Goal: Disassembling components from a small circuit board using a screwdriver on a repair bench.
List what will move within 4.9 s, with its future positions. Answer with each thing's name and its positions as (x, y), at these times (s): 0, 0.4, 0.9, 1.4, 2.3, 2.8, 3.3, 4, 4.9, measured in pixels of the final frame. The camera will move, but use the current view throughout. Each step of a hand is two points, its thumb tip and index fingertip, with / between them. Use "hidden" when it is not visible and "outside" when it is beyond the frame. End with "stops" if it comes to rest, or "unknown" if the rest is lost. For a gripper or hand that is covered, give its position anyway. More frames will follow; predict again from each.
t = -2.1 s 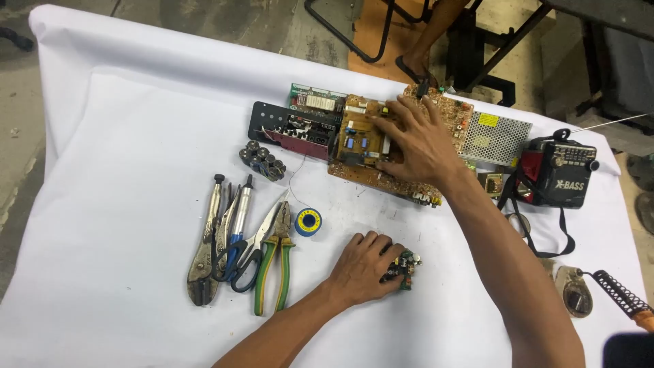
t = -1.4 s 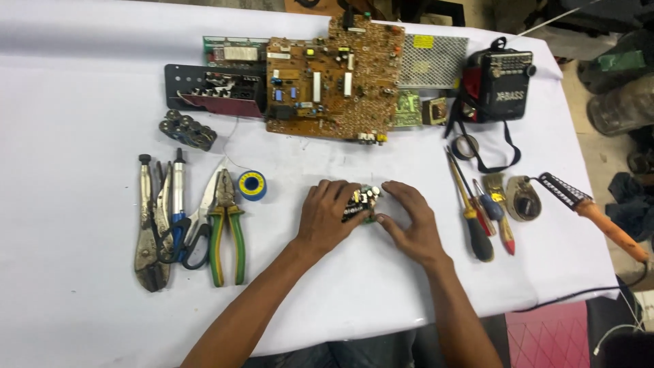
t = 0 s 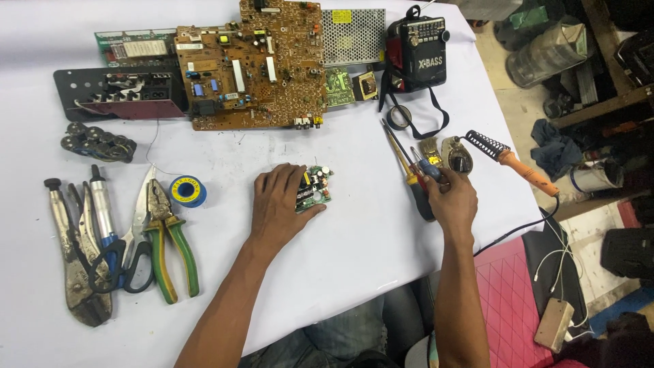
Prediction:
short blue-handled screwdriver: (428, 169) (427, 169) (449, 164) (386, 164) (372, 167) (368, 168) (362, 170) (369, 165) (345, 158)
blue and silver desoldering pump: (104, 223) (104, 223) (104, 223) (104, 223) (104, 223) (104, 223) (106, 207) (265, 226) (288, 187)
left hand: (325, 207)/(305, 168) (320, 203)/(303, 166) (318, 204)/(300, 167) (301, 200)/(287, 176) (190, 268)/(164, 258) (107, 254)/(78, 252) (114, 221)/(100, 225) (270, 226)/(277, 213) (302, 188)/(297, 178)
right hand: (429, 178)/(442, 171) (432, 176)/(441, 172) (458, 168)/(461, 162) (412, 159)/(386, 161) (392, 162)/(380, 161) (388, 164)/(377, 162) (379, 163)/(369, 164) (393, 161)/(376, 152) (357, 165)/(353, 148)

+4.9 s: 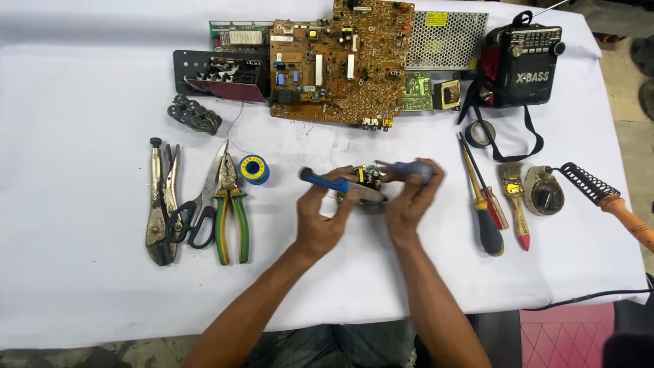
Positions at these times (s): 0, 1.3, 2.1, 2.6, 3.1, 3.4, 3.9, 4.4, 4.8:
short blue-handled screwdriver: (408, 170) (388, 189) (389, 185) (395, 200) (403, 201) (400, 201) (390, 195) (388, 196) (376, 189)
blue and silver desoldering pump: (342, 187) (329, 191) (332, 192) (334, 193) (330, 195) (331, 197) (333, 198) (332, 197) (323, 196)
left hand: (356, 191)/(353, 180) (346, 190)/(341, 177) (347, 191)/(341, 178) (349, 191)/(344, 177) (349, 193)/(342, 180) (350, 193)/(344, 182) (350, 194)/(345, 182) (349, 194)/(341, 183) (342, 190)/(334, 180)
right hand: (418, 179)/(419, 160) (372, 190)/(384, 178) (376, 191)/(388, 178) (382, 205)/(393, 191) (397, 206)/(401, 194) (392, 204)/(398, 192) (379, 196)/(386, 187) (377, 197)/(384, 188) (369, 192)/(374, 182)

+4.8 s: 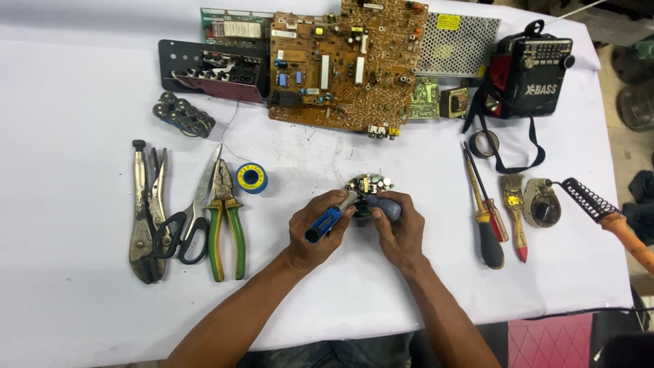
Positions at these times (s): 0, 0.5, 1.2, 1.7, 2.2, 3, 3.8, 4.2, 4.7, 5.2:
short blue-handled screwdriver: (383, 205) (380, 207) (374, 202) (389, 200) (416, 197) (406, 192) (402, 190) (400, 185) (391, 178) (392, 181)
right hand: (377, 209)/(381, 198) (371, 210)/(380, 197) (363, 203)/(373, 192) (381, 209)/(386, 192) (416, 201)/(418, 190) (404, 190)/(405, 183) (399, 194)/(407, 180) (395, 188)/(403, 175) (378, 183)/(402, 155) (378, 184)/(401, 163)

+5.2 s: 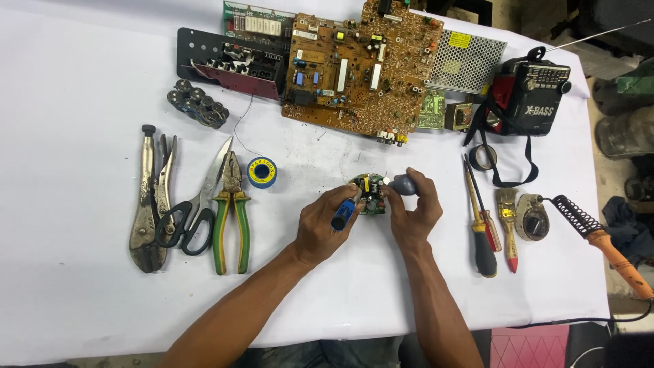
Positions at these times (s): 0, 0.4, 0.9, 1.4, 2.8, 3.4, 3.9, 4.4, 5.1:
short blue-handled screwdriver: (401, 185) (414, 182) (395, 183) (406, 190) (392, 206) (403, 200) (392, 206) (391, 203) (410, 198)
blue and silver desoldering pump: (346, 210) (347, 210) (346, 210) (344, 208) (349, 220) (348, 226) (347, 216) stops
left hand: (361, 204)/(356, 192) (362, 203)/(356, 190) (362, 203)/(356, 191) (361, 203)/(354, 190) (368, 212)/(363, 205) (368, 217)/(362, 209) (364, 209)/(359, 202) stops
right hand: (386, 187)/(412, 168) (405, 182)/(432, 166) (384, 183)/(406, 163) (389, 191)/(419, 174) (375, 204)/(393, 190) (388, 201)/(409, 187) (375, 204)/(395, 189) (373, 203)/(394, 187) (407, 203)/(419, 184)

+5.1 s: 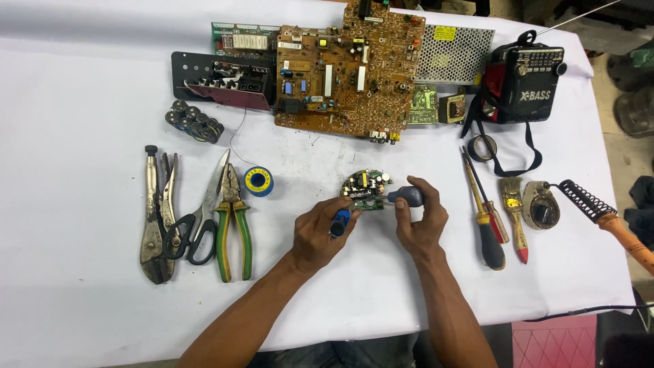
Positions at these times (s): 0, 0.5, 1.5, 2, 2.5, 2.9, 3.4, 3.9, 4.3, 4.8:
short blue-handled screwdriver: (405, 195) (393, 193) (373, 192) (375, 191) (369, 195) (370, 196) (374, 193) (383, 194) (381, 193) (378, 194)
blue and silver desoldering pump: (342, 219) (343, 220) (327, 203) (331, 206) (329, 205) (330, 210) (336, 211) stops
left hand: (358, 210)/(349, 203) (357, 212)/(349, 204) (346, 198)/(337, 189) (349, 200)/(339, 190) (346, 200)/(335, 189) (349, 199)/(339, 190) (353, 200)/(344, 191) stops
right hand: (401, 200)/(412, 181) (388, 197)/(400, 179) (371, 198)/(381, 179) (370, 196)/(380, 181) (363, 198)/(371, 185) (365, 200)/(372, 186) (370, 197)/(379, 178) (379, 197)/(390, 179) (376, 197)/(386, 179) (375, 199)/(381, 180)

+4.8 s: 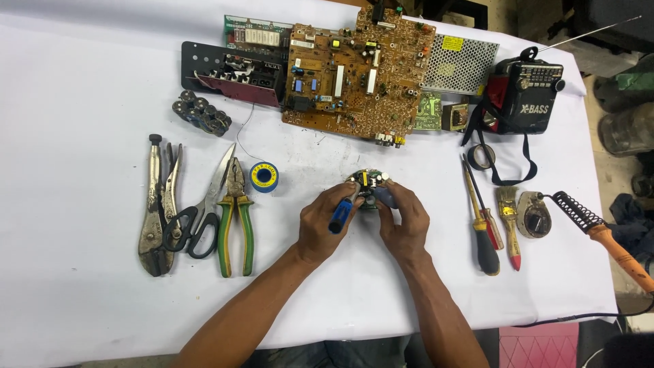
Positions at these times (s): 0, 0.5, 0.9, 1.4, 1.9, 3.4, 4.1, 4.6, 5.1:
short blue-handled screwdriver: (383, 195) (382, 195) (402, 193) (402, 190) (396, 180) (400, 180) (399, 179) (409, 185) (393, 187)
right hand: (379, 200)/(388, 182) (376, 199)/(386, 181) (397, 196)/(413, 178) (396, 194)/(415, 177) (391, 185)/(411, 161) (392, 184)/(410, 167) (390, 181)/(411, 163) (401, 189)/(429, 170) (385, 192)/(408, 173)

